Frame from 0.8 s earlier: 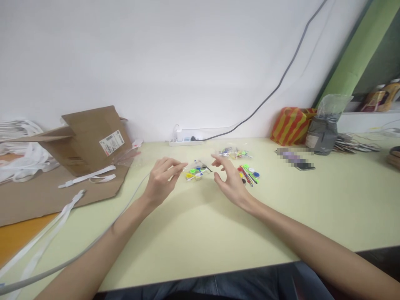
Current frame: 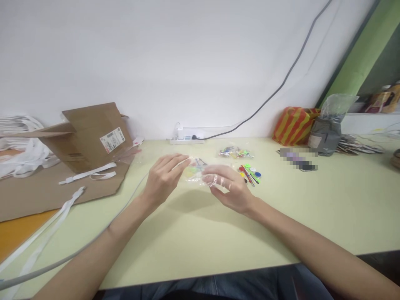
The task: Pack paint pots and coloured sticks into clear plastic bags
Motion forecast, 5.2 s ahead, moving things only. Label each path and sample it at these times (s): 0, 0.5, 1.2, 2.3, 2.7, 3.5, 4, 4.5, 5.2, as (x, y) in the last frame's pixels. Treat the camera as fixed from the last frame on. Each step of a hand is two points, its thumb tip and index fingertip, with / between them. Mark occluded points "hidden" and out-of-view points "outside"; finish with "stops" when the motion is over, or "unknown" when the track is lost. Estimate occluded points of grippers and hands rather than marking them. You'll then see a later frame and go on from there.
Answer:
clear plastic bag: (203, 173) (206, 184) (175, 165) (180, 164) (185, 166) (167, 159) (174, 162) (186, 168) (184, 169)
black stick with disc: (202, 163) (204, 164) (206, 166) (217, 147) (189, 173) (169, 169) hidden hidden hidden
white stick with disc: (199, 175) (199, 175) (199, 175) (199, 175) (199, 175) (199, 175) (201, 169) (205, 162) (190, 176)
left hand: (184, 169)/(194, 164) (199, 184)/(217, 173) (181, 173)/(180, 148) (183, 175)/(180, 147) (186, 176)/(187, 151) (180, 165)/(168, 144) (180, 169)/(167, 148) (186, 177)/(182, 150) (186, 173)/(186, 151)
right hand: (211, 184)/(200, 181) (201, 195)/(192, 195) (216, 172)/(209, 170) (227, 152)/(223, 155) (204, 175)/(192, 171) (205, 182)/(205, 185) (209, 175)/(208, 177) (217, 161)/(213, 166) (199, 180)/(195, 183)

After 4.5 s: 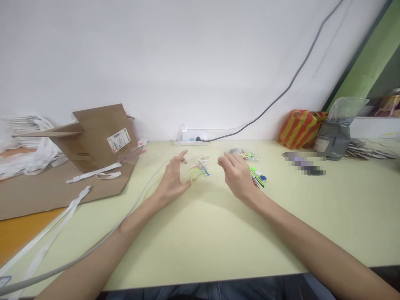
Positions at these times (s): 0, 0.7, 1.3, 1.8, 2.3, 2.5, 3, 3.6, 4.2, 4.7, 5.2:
clear plastic bag: (191, 169) (189, 170) (159, 152) (161, 147) (184, 168) (191, 172) (196, 175) (176, 154) (179, 160) (187, 166) (188, 164)
white stick with disc: (211, 163) (195, 177) (162, 162) (166, 161) (179, 168) (186, 172) (192, 177) (174, 165) (178, 168) (182, 170) (183, 170)
yellow stick with disc: (194, 177) (194, 177) (194, 177) (203, 163) (214, 145) (207, 151) (206, 163) (182, 160) (187, 164) (191, 167) (193, 168)
left hand: (190, 178)/(188, 151) (191, 174)/(192, 152) (179, 162)/(165, 151) (182, 162)/(175, 154) (184, 172)/(186, 161) (192, 176)/(194, 162) (201, 180)/(202, 168) (188, 165)/(183, 157) (193, 169)/(188, 159) (196, 171)/(192, 160) (199, 173)/(193, 160)
right hand: (222, 163)/(218, 168) (205, 182)/(200, 185) (199, 192)/(191, 188) (199, 193)/(185, 188) (220, 168)/(216, 144) (212, 179)/(209, 150) (211, 179)/(204, 153) (212, 181)/(205, 183) (217, 182)/(205, 176) (218, 180)/(210, 177) (217, 181)/(207, 175)

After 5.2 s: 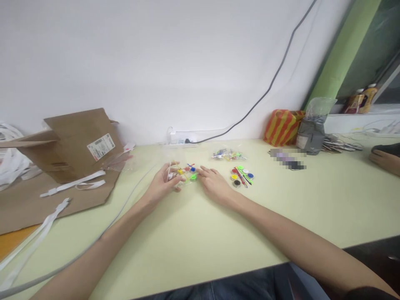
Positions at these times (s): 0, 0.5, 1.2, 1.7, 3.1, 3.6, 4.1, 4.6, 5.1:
clear plastic bag: (176, 168) (178, 171) (185, 191) (184, 196) (185, 202) (183, 202) (172, 178) (179, 188) (183, 186)
black stick with disc: hidden hidden (176, 206) (176, 205) (175, 210) (174, 211) (168, 180) (171, 200) (175, 198)
yellow stick with disc: (181, 172) (182, 172) (188, 197) (191, 201) (191, 202) (188, 206) (179, 176) (189, 188) (192, 187)
blue stick with disc: (193, 169) (197, 164) (215, 157) (183, 193) (182, 194) (181, 198) hidden hidden hidden
green stick with disc: (193, 178) (193, 178) (193, 178) (193, 178) (191, 175) (183, 195) (169, 174) (178, 183) (184, 183)
red stick with disc: (188, 169) (188, 169) (188, 169) (188, 169) (188, 169) (188, 169) (188, 169) (185, 147) (182, 156)
left hand: (187, 176)/(182, 164) (187, 178)/(182, 165) (186, 202)/(193, 187) (186, 203)/(193, 190) (188, 206)/(197, 184) (189, 206)/(197, 188) (185, 181)/(178, 165) (190, 187)/(187, 170) (192, 189)/(190, 169)
right hand: (206, 183)/(197, 178) (210, 177)/(200, 165) (224, 150)/(224, 148) (202, 167)/(196, 166) (205, 166)/(200, 169) (197, 175)/(190, 179) (198, 174)/(190, 164) (193, 146)/(188, 145) (186, 145)/(187, 149)

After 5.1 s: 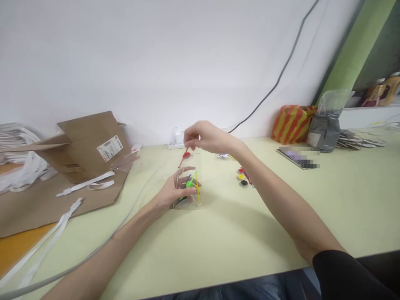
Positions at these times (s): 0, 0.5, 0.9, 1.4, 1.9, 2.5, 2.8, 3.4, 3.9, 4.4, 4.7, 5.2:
clear plastic bag: (189, 187) (188, 188) (186, 189) (197, 189) (212, 199) (215, 196) (211, 209) (214, 211) (212, 211) (203, 204) (209, 198) (261, 146)
black stick with disc: (181, 198) (182, 199) (179, 198) (194, 203) (207, 216) (211, 213) (208, 226) (207, 229) (204, 228) (193, 219) (201, 213) hidden
white stick with disc: hidden hidden hidden hidden (199, 197) (198, 202) (198, 205) (200, 209) (199, 208) (192, 203) hidden hidden
yellow stick with disc: (198, 187) (197, 195) (195, 192) (209, 194) (223, 203) (227, 201) (223, 210) (224, 211) (222, 211) (213, 205) (219, 200) hidden
blue stick with disc: hidden hidden hidden (199, 201) (210, 205) (215, 206) (212, 213) (212, 216) (210, 212) (202, 206) (205, 202) hidden
green stick with disc: (189, 183) (190, 184) (189, 182) (204, 190) (216, 197) (219, 194) (215, 203) (217, 204) (215, 204) (207, 198) (213, 193) hidden
red stick with disc: (186, 156) (184, 167) (183, 177) (194, 182) (207, 196) (210, 194) (206, 205) (206, 205) (206, 204) (198, 197) (204, 192) hidden
left hand: (198, 189)/(195, 169) (196, 189)/(194, 166) (194, 184)/(191, 165) (195, 178)/(205, 176) (203, 173)/(206, 175) (196, 177)/(199, 180) (204, 181)/(195, 178) (209, 186)/(207, 183) (209, 186)/(207, 191) (201, 176)/(201, 181) stops
right hand: (190, 144)/(191, 149) (190, 152)/(188, 158) (182, 161)/(186, 162) (204, 168)/(203, 162) (214, 172)/(214, 177) (223, 172)/(220, 176) (214, 175)/(213, 188) (208, 182)/(212, 183) (206, 186)/(208, 189) (208, 178)/(209, 186) (213, 172)/(214, 178) (268, 136)/(268, 138)

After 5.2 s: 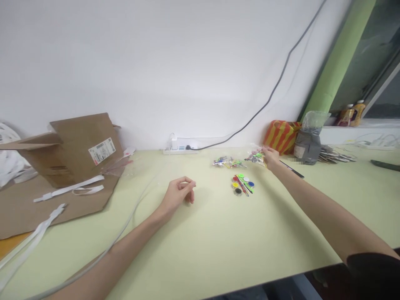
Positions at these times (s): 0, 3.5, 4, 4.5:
right hand: (261, 147)/(261, 149) (237, 176)/(229, 168) (237, 175)/(230, 167) (238, 173)/(237, 175)

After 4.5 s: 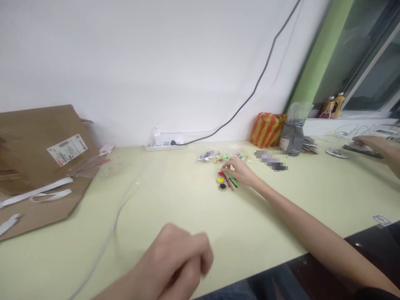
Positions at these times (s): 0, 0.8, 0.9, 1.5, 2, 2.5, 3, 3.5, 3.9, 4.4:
red paint pot: (221, 174) (186, 191) (183, 192) (186, 185) (191, 182) (192, 182) stops
yellow paint pot: (221, 180) (219, 181) (218, 182) (217, 183) (214, 181) (211, 183) (205, 188) (210, 186) (221, 177) (221, 177)
left hand: (194, 242)/(199, 258) (183, 199)/(196, 187) (184, 200)/(197, 184) (181, 195)/(187, 196) (181, 196)/(195, 189) (187, 199)/(197, 184) (187, 199)/(198, 185) (188, 200)/(198, 184) (185, 200)/(199, 190) (185, 200)/(200, 191)
right hand: (223, 168)/(222, 171) (201, 185)/(192, 186) (205, 180)/(194, 180) (218, 179)/(221, 184) (218, 177)/(221, 186) (214, 180)/(212, 184) (214, 175)/(212, 179) (210, 183)/(209, 188) (231, 170)/(229, 173) (228, 176)/(226, 178)

